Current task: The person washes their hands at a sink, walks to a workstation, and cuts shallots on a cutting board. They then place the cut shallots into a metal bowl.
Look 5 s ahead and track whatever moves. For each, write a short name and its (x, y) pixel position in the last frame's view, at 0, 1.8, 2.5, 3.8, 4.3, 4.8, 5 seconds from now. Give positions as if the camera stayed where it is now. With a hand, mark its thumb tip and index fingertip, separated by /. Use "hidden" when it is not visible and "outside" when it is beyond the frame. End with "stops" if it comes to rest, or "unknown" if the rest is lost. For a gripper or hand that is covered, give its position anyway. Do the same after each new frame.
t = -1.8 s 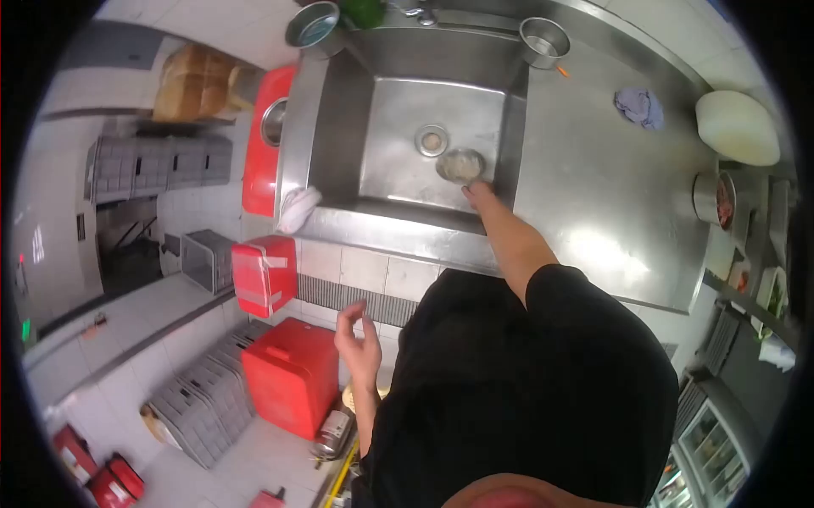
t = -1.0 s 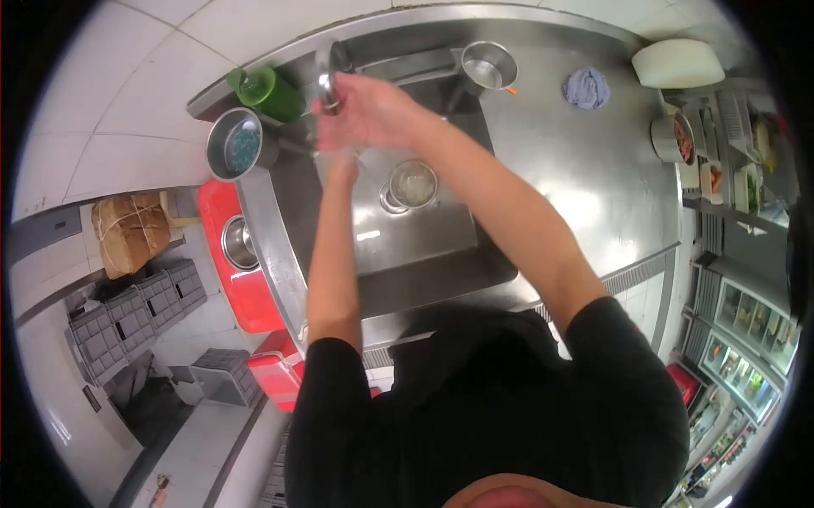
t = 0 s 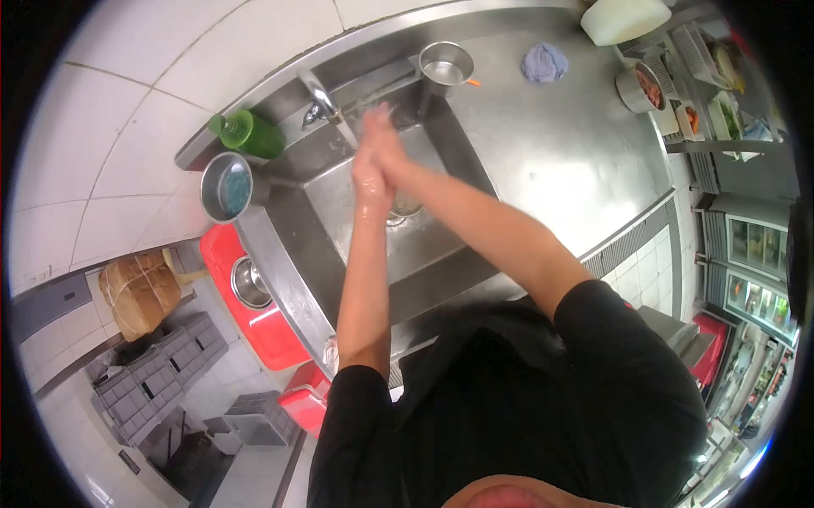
left hand: (358, 134)/(370, 113) (686, 272)/(690, 265) (728, 307)/(713, 315) (734, 291)/(731, 292) (746, 309)/(743, 310) (746, 324)/(741, 326) (744, 329)/(740, 331)
right hand: (357, 126)/(367, 109) (610, 377)/(605, 377) (689, 305)/(684, 303) (751, 301)/(750, 302) (742, 313)/(738, 314) (743, 332)/(740, 328) (741, 343)/(739, 339)

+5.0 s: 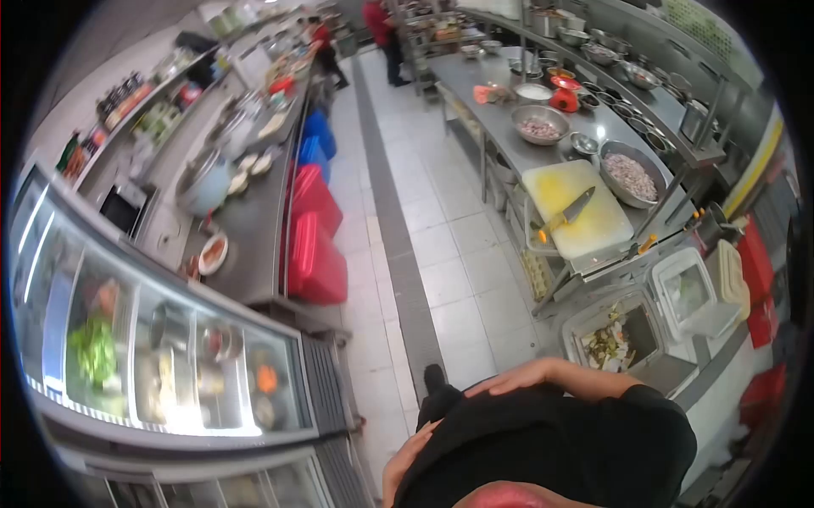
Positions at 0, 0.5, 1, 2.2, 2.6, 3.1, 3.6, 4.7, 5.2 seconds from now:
kitchen knife with orange handle: (567, 213) (567, 213) (577, 202) (586, 219) (588, 216) (581, 219) stops
handful of peeled shallots: hidden hidden hidden (535, 131) (556, 145) (575, 186) (577, 185) (570, 181) (570, 181)
left hand: (435, 428)/(448, 416) (387, 255)/(392, 239) (457, 175)/(461, 165) (538, 128)/(539, 127) (562, 142)/(564, 140) (578, 186)/(581, 184) (579, 188)/(580, 188) (584, 205)/(585, 205) (582, 205)/(583, 204)
right hand: (491, 395)/(469, 396) (515, 260)/(521, 256) (556, 218)/(570, 213) (576, 235)/(579, 237) (579, 231)/(582, 234) (570, 237)/(577, 237) (569, 243)/(575, 241) (566, 239)/(573, 234) (564, 238)/(572, 234)

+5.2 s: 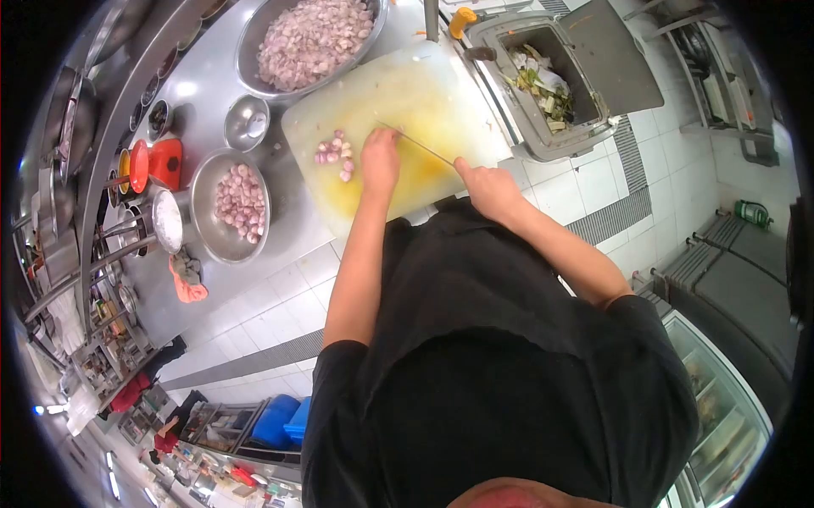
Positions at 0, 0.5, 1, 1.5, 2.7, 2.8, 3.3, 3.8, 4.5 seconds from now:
kitchen knife with orange handle: (426, 149) (422, 149) (418, 154) (423, 149) (424, 148) (421, 145) (415, 143) (411, 142) (421, 139)
left hand: (395, 137)/(395, 136) (391, 137)/(392, 136) (366, 169)/(368, 164) (382, 147)/(381, 144) (387, 139)/(388, 135) stops

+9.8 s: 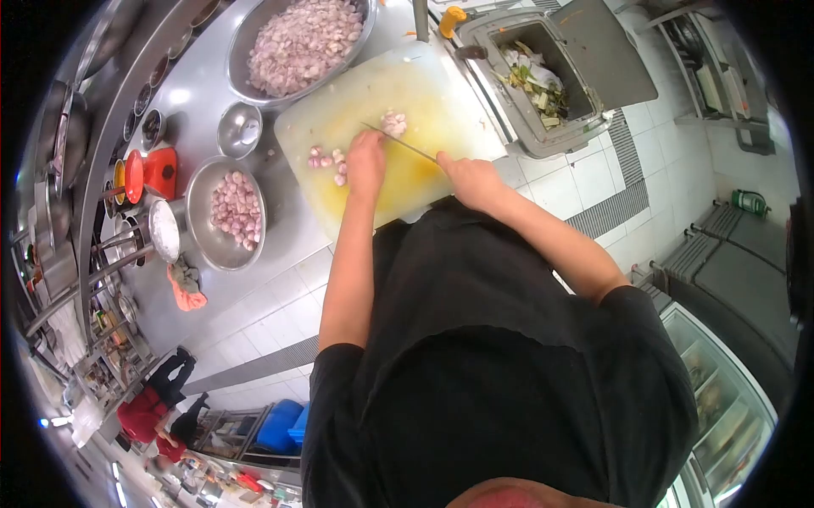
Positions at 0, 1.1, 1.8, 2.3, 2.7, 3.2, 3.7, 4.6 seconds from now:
kitchen knife with orange handle: (407, 145) (408, 151) (420, 149) (413, 150) (419, 146) (426, 142) (422, 141) (419, 143)
left hand: (380, 140)/(382, 138) (346, 158)/(343, 154) (390, 149)/(388, 144) (390, 147)/(390, 144) (392, 141)/(392, 137) (395, 133)/(397, 129) (391, 138)/(396, 131) (391, 137)/(393, 133)
right hand: (458, 177)/(450, 164) (463, 183)/(451, 168) (471, 184)/(460, 170) (466, 180)/(457, 168) (473, 184)/(464, 170) (477, 180)/(464, 163) (475, 176)/(466, 162) (468, 174)/(461, 161)

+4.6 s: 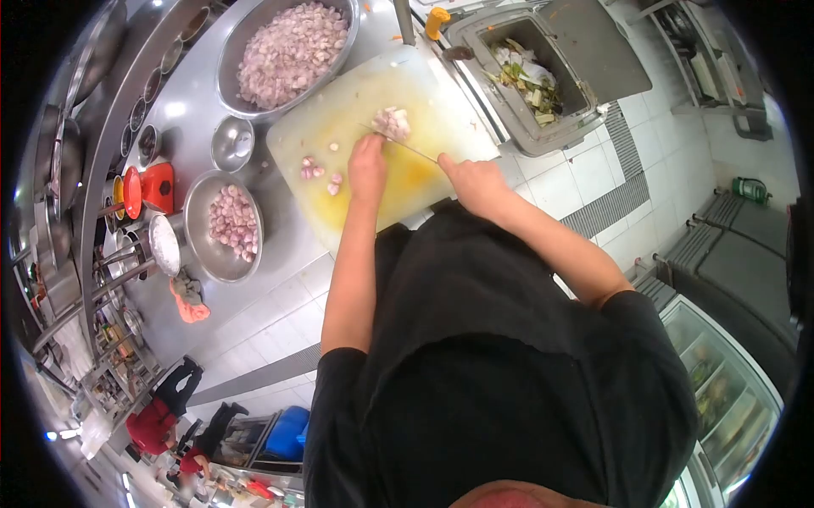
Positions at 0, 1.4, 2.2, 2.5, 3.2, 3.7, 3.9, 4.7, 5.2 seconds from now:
kitchen knife with orange handle: (410, 149) (403, 162) (410, 160) (404, 159) (401, 165) (404, 160) (402, 161) (398, 164) (395, 165)
left hand: (381, 143)/(382, 140) (372, 156)/(374, 153) (378, 156)/(381, 151) (378, 155)/(379, 153) (340, 176)/(339, 168) (371, 157)/(371, 154) (370, 157)/(371, 153) (369, 160)/(371, 158) (368, 163)/(370, 159)
right hand: (460, 177)/(452, 165) (455, 192)/(447, 179) (463, 191)/(448, 173) (462, 191)/(451, 177) (457, 193)/(446, 179) (461, 192)/(446, 174) (458, 192)/(444, 174) (448, 189)/(440, 178) (449, 191)/(439, 179)

